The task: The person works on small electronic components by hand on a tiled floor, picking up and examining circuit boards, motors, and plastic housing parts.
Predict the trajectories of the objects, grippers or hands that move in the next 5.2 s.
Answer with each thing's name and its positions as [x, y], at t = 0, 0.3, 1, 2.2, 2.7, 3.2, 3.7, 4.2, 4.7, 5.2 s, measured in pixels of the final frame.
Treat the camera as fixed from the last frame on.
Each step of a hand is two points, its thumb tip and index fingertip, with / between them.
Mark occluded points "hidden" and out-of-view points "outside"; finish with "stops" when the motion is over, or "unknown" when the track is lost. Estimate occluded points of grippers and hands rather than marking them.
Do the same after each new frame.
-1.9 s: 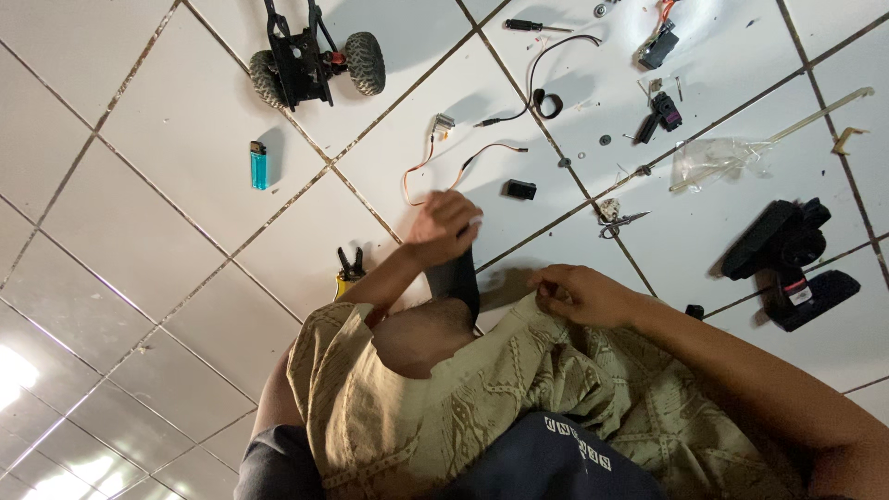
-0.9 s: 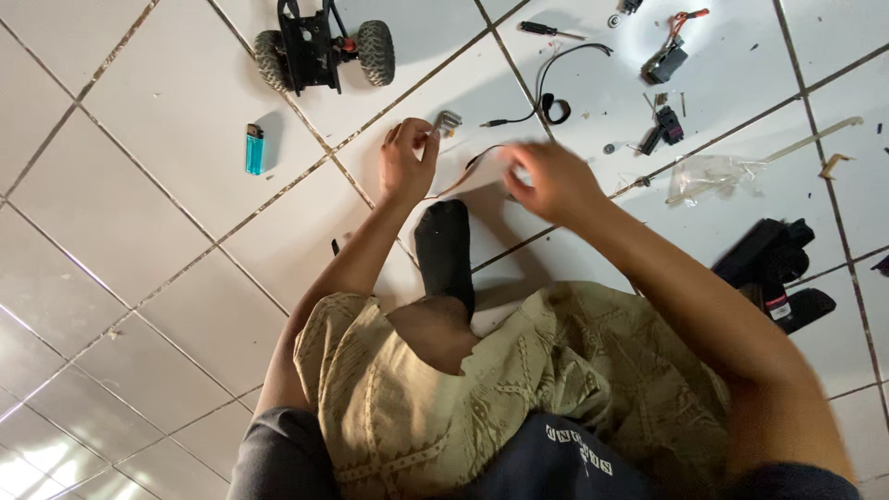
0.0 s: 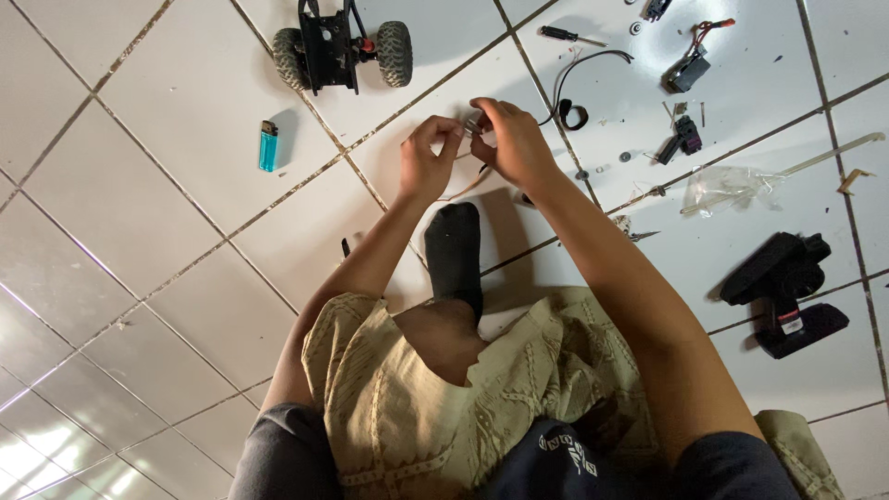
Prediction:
small silver motor with circuit board and wires: [472, 125] [477, 138] [490, 157] [528, 190] [554, 208] [561, 215] [569, 217] [561, 214] [556, 212] [553, 211]
black plastic servo housing: [528, 200] [528, 200] hidden [561, 191] [585, 205] [575, 208] [573, 208] [569, 199] stops
left hand: [458, 131]/[457, 129] [467, 136]/[469, 129] [479, 161]/[479, 154] [513, 198]/[517, 180] [543, 221]/[542, 196] [550, 229]/[549, 208] [565, 231]/[564, 201] [568, 230]/[567, 204] [567, 227]/[566, 202] [568, 222]/[570, 196]
right hand: [474, 141]/[472, 105] [481, 149]/[478, 116] [503, 163]/[501, 135] [587, 203]/[573, 166] [608, 219]/[590, 175] [601, 223]/[577, 177] [595, 225]/[577, 180] [582, 224]/[579, 181] [575, 224]/[584, 185] [571, 223]/[579, 183]

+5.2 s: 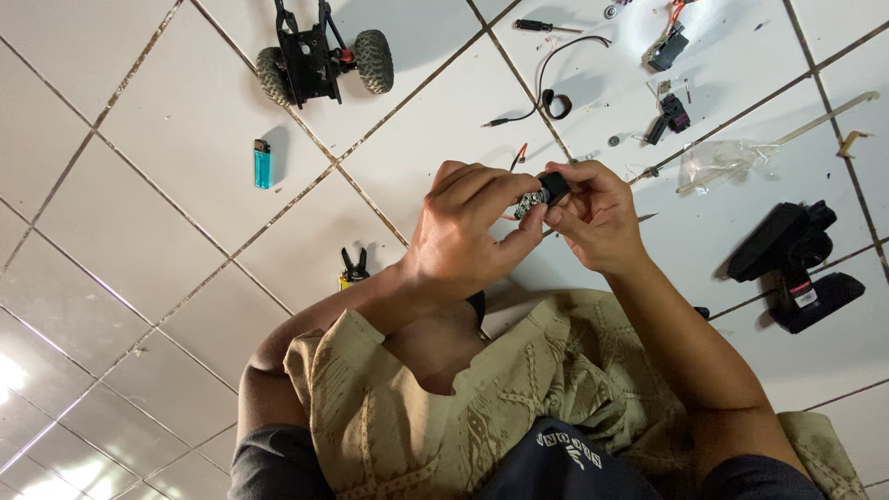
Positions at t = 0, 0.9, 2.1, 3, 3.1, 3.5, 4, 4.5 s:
small silver motor with circuit board and wires: [531, 203] [546, 216] [554, 261] [554, 264] [555, 267] [559, 270] stops
black plastic servo housing: [553, 189] [550, 197] [549, 265] [550, 271] [551, 274] [556, 279] stops
left hand: [538, 213]/[536, 187] [541, 214]/[544, 199] [551, 269]/[586, 240] [553, 273]/[583, 247] [561, 278]/[585, 254] [547, 278]/[573, 259] [565, 288]/[584, 263] [566, 280]/[581, 261]
right hand: [551, 214]/[555, 173] [558, 210]/[538, 167] [564, 242]/[512, 217] [569, 247]/[513, 225] [569, 249]/[511, 232] [574, 254]/[511, 240] [574, 256]/[520, 252] [578, 255]/[525, 253]

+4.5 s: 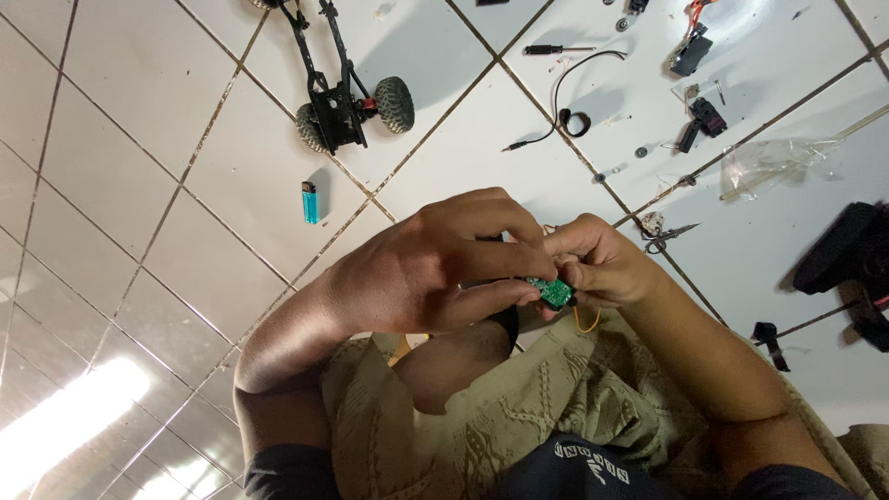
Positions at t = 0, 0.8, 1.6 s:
small silver motor with circuit board and wires: [551, 292] [554, 288] [544, 314]
left hand: [534, 299]/[548, 280] [530, 301]/[550, 272] [506, 324]/[534, 303]
right hand: [574, 270]/[526, 271] [572, 269]/[516, 270] [558, 290]/[518, 257]

